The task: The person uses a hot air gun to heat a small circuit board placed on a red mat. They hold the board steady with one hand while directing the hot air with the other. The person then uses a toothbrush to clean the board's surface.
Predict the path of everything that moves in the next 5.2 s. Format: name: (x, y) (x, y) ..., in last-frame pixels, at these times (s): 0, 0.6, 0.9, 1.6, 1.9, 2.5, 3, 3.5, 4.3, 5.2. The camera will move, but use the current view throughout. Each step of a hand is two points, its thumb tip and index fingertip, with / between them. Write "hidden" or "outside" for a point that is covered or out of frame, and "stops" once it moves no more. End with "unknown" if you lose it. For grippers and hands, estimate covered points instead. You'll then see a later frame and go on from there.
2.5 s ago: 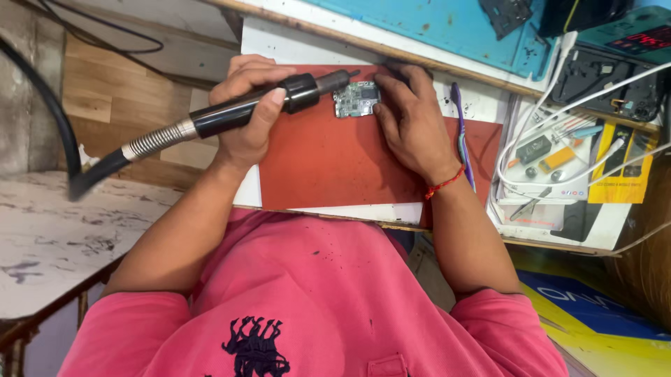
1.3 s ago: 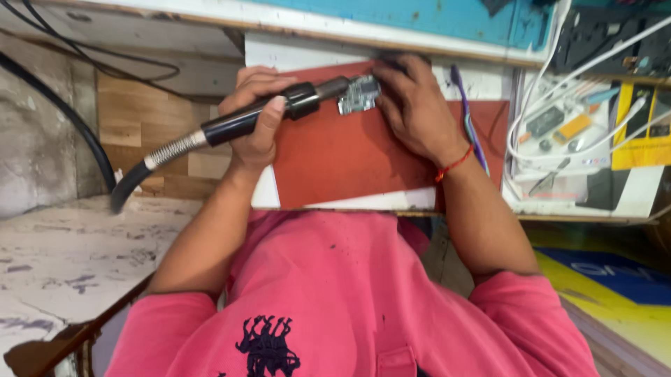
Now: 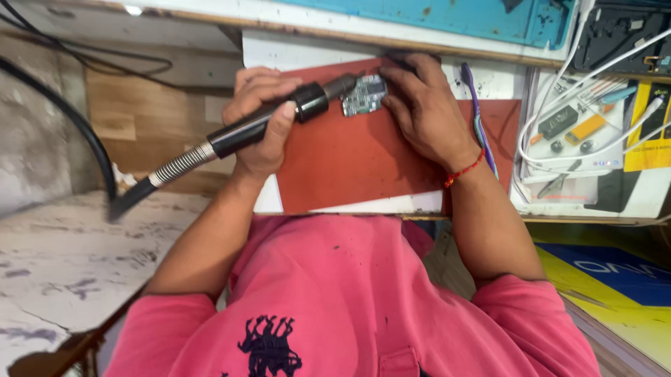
black hot air gun: (255, 128) (263, 144) (248, 131) (255, 139) (254, 141) (265, 142) (258, 131) (265, 136) (261, 134) (258, 135)
left hand: (299, 114)/(300, 94) (301, 124)/(302, 106) (290, 115)/(292, 95) (298, 126)/(300, 107) (298, 128)/(301, 110) (307, 131)/(310, 112) (302, 120)/(300, 95) (310, 127)/(308, 104) (299, 115)/(299, 97) (298, 118)/(298, 99)

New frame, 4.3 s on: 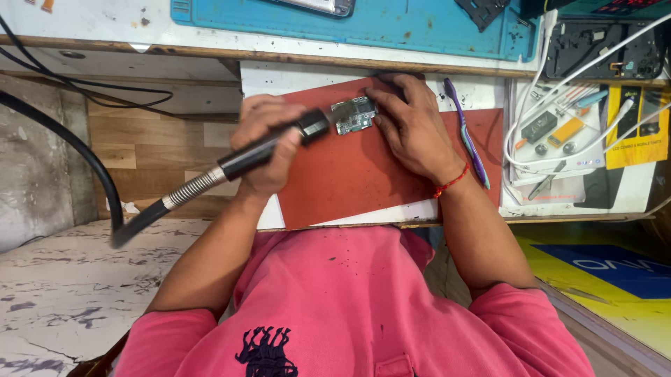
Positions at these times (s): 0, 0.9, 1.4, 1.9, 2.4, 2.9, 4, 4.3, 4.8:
left hand: (297, 131)/(296, 114) (296, 134)/(295, 117) (296, 131)/(295, 114) (306, 141)/(305, 121) (306, 140)/(304, 121) (303, 137)/(300, 119) (297, 134)/(295, 115) (305, 145)/(303, 124) (309, 141)/(304, 118)

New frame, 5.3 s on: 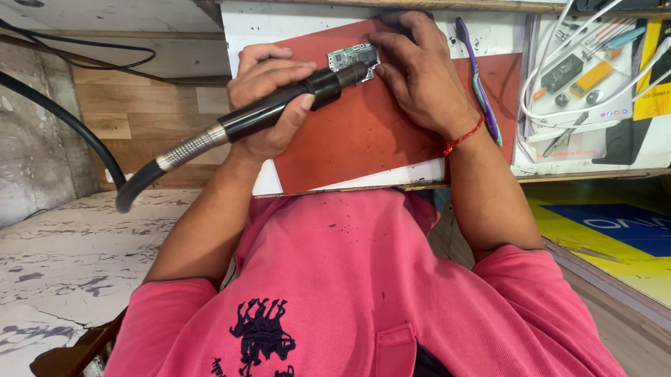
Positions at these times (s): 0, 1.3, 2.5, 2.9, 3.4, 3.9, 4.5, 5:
black hot air gun: (268, 109) (246, 103) (259, 116) (253, 106) (255, 105) (255, 107) (251, 102) (251, 99)
left hand: (312, 100)/(307, 70) (289, 87)/(287, 64) (304, 104)/(298, 75) (302, 98)/(296, 71) (304, 100)/(296, 68) (301, 95)/(295, 68) (298, 84)/(290, 58) (298, 86)/(288, 58)
right hand: (378, 68)/(373, 37) (378, 72)/(373, 36) (383, 60)/(381, 28) (382, 61)/(381, 28) (383, 58)/(381, 26) (384, 59)/(380, 26) (381, 63)/(374, 26) (382, 63)/(381, 29)

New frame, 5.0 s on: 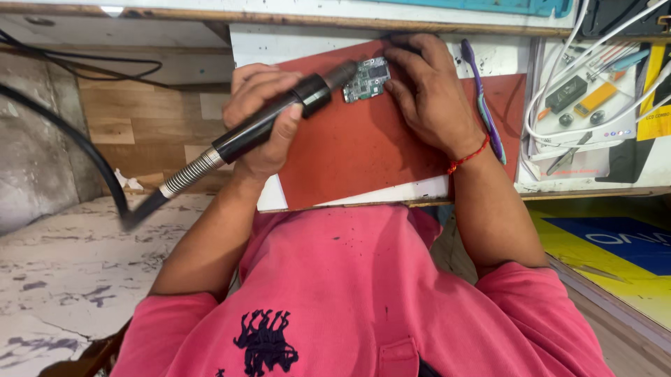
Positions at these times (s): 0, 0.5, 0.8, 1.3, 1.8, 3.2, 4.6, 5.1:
black hot air gun: (260, 125) (256, 119) (267, 130) (269, 134) (276, 141) (267, 133) (267, 128) (268, 141)
left hand: (306, 113)/(297, 85) (303, 109)/(295, 80) (313, 120)/(307, 90) (315, 123)/(308, 96) (316, 124)/(311, 99) (314, 121)/(308, 94) (313, 119)/(307, 92) (306, 122)/(304, 99)

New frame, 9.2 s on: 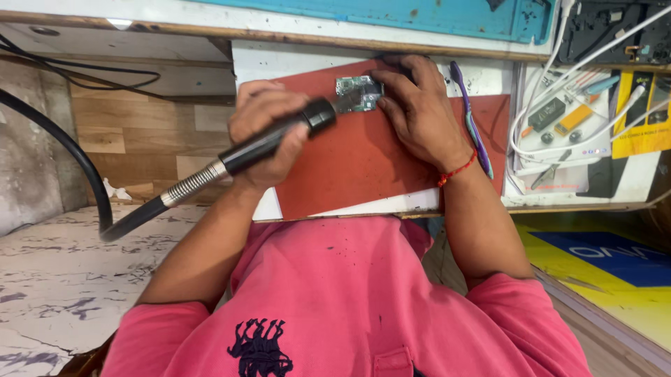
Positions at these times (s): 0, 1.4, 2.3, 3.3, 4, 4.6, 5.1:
left hand: (306, 124)/(298, 100) (310, 127)/(302, 102) (304, 118)/(294, 90) (307, 123)/(299, 100) (302, 123)/(296, 102) (318, 140)/(313, 115) (312, 132)/(307, 107)

